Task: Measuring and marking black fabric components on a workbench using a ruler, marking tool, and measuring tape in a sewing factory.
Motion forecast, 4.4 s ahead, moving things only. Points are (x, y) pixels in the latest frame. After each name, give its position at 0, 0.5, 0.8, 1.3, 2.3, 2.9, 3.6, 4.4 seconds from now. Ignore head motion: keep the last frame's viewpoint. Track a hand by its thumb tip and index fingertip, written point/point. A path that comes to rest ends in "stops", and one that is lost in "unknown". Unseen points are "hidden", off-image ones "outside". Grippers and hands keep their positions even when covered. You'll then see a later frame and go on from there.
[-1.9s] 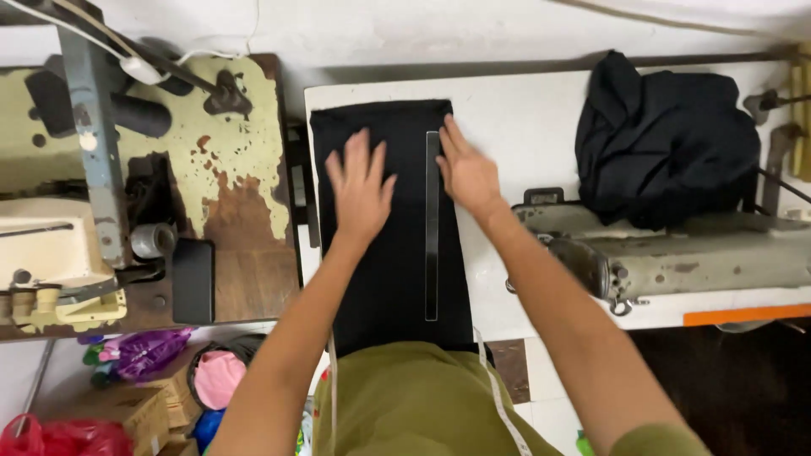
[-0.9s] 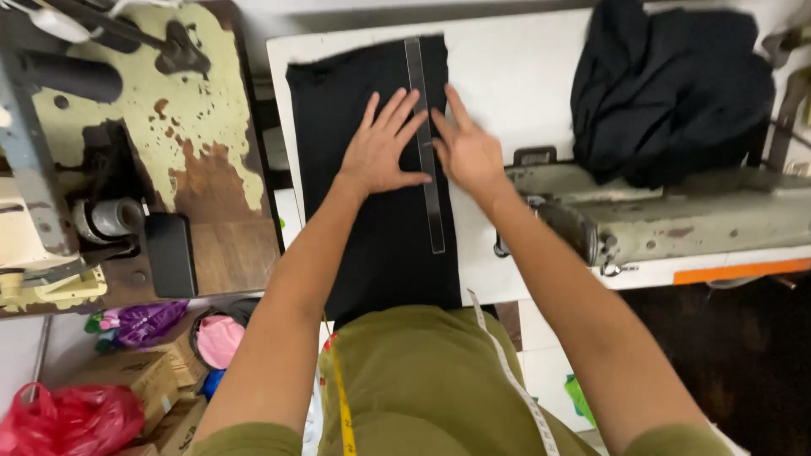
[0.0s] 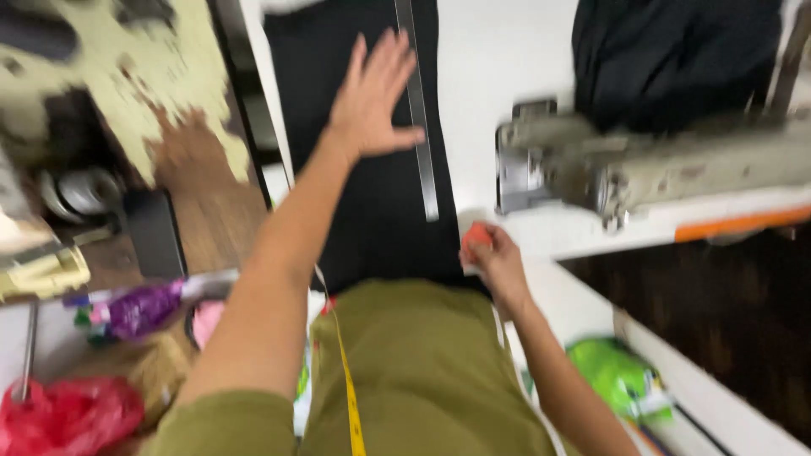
flat black fabric piece: (370, 158) (370, 158) (370, 158) (370, 158) (370, 158) (370, 158) (370, 158) (357, 144)
metal ruler: (417, 108) (414, 99) (414, 98) (413, 102) (412, 96) (407, 92) (409, 94) (392, 171)
orange tailor's chalk: (475, 241) (464, 194) (464, 193) (461, 199) (448, 211) outside (423, 59) hidden
left hand: (423, 140)/(414, 59) (425, 137)/(413, 60) (426, 136)/(411, 63) (426, 138)/(412, 63) (424, 141)/(409, 54) (419, 135)/(403, 49) (420, 140)/(406, 53) (404, 219)/(379, 169)
right hand: (474, 245)/(474, 229) (462, 198)/(461, 193) (463, 198)/(462, 193) (460, 203)/(459, 198) (447, 215)/(456, 218) outside (424, 65)/(430, 76) (429, 253)/(444, 242)

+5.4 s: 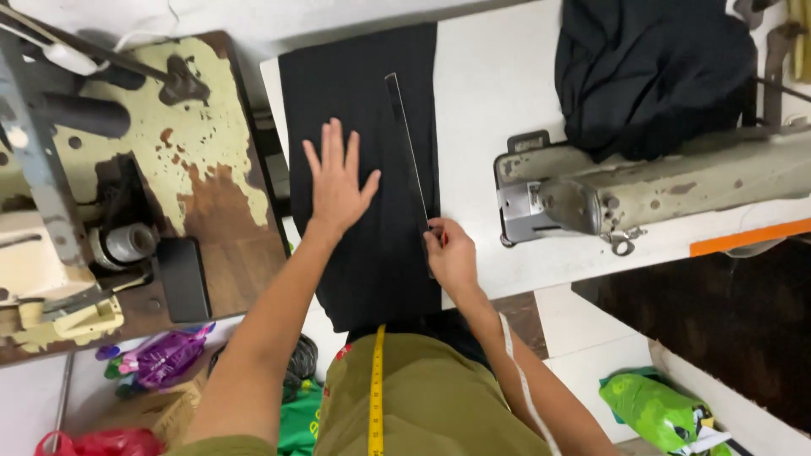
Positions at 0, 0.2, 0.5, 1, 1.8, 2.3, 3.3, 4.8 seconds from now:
flat black fabric piece: (370, 177) (354, 162) stops
metal ruler: (411, 165) (408, 176) (404, 133) (407, 135) (405, 132) (402, 131) (404, 133) hidden
orange tailor's chalk: (442, 237) (441, 236) (439, 236) (469, 276) (431, 96) (416, 104) (425, 152) (429, 175)
left hand: (382, 169)/(361, 130) (418, 188)/(409, 134) (413, 152)/(407, 86) (415, 155)/(405, 88) (412, 157)/(400, 85) (407, 158)/(397, 84) (407, 141)/(391, 75) unknown
right hand: (429, 231)/(432, 221) (425, 227)/(431, 217) (418, 238)/(438, 226) (455, 275)/(459, 283) (430, 95)/(430, 96) (416, 102)/(425, 116) (423, 153)/(437, 165) (428, 174)/(439, 185)

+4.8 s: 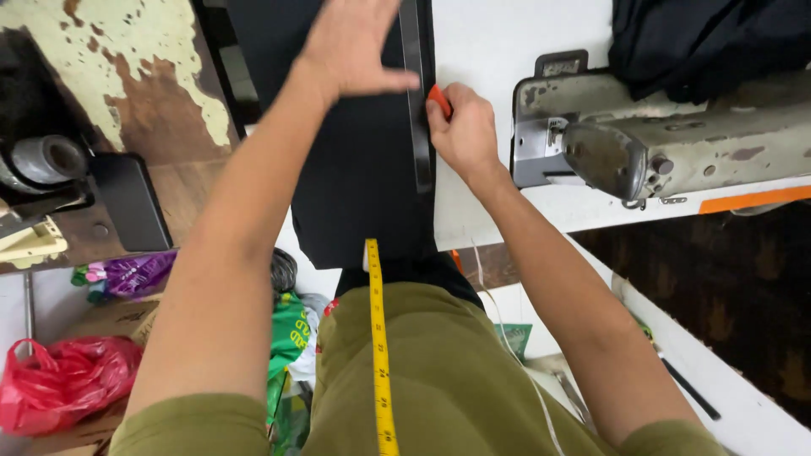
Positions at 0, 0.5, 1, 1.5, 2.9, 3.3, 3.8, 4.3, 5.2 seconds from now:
flat black fabric piece: (355, 127) (355, 127) (355, 127) (355, 127) (355, 127) (355, 127) (355, 127) (535, 277) outside
metal ruler: hidden (417, 112) (423, 149) (432, 139) (412, 176) (426, 180) (531, 95) (570, 46) (570, 46)
orange tailor's chalk: (437, 100) (435, 98) (440, 242) (415, 269) (426, 272) (410, 263) (489, 187) (544, 165) (544, 165)
right hand: (436, 99)/(449, 115) (434, 101)/(446, 118) (440, 243)/(452, 255) (411, 271)/(409, 273) (416, 274)/(417, 270) (404, 261)/(402, 255) (478, 191)/(483, 190) (476, 312)/(509, 269) outside

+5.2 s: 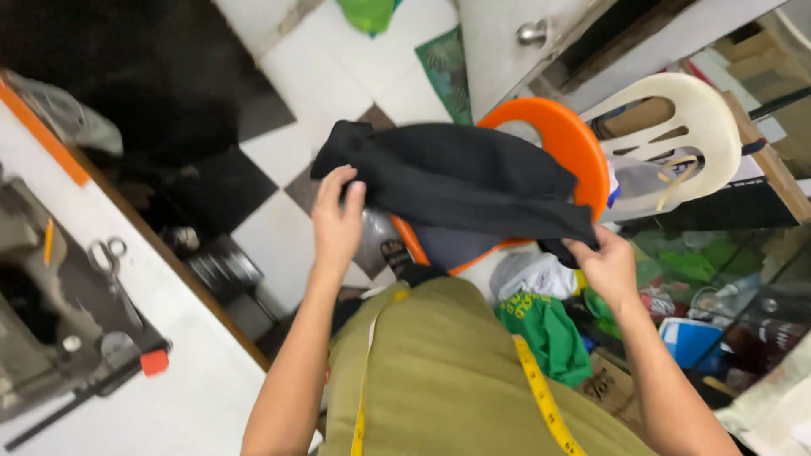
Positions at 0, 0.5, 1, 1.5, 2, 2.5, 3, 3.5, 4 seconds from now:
flat black fabric piece: (456, 177) (370, 207) (302, 230) hidden hidden hidden hidden (310, 438) hidden
orange tailor's chalk: (155, 362) (155, 362) (155, 362) (155, 362) (155, 362) (138, 366) (129, 340) stops
metal scissors: (110, 263) (110, 263) (110, 263) (110, 263) (57, 262) stops
left hand: (357, 183)/(353, 172) (188, 349)/(174, 342) outside outside outside outside outside outside (229, 386)/(197, 423)

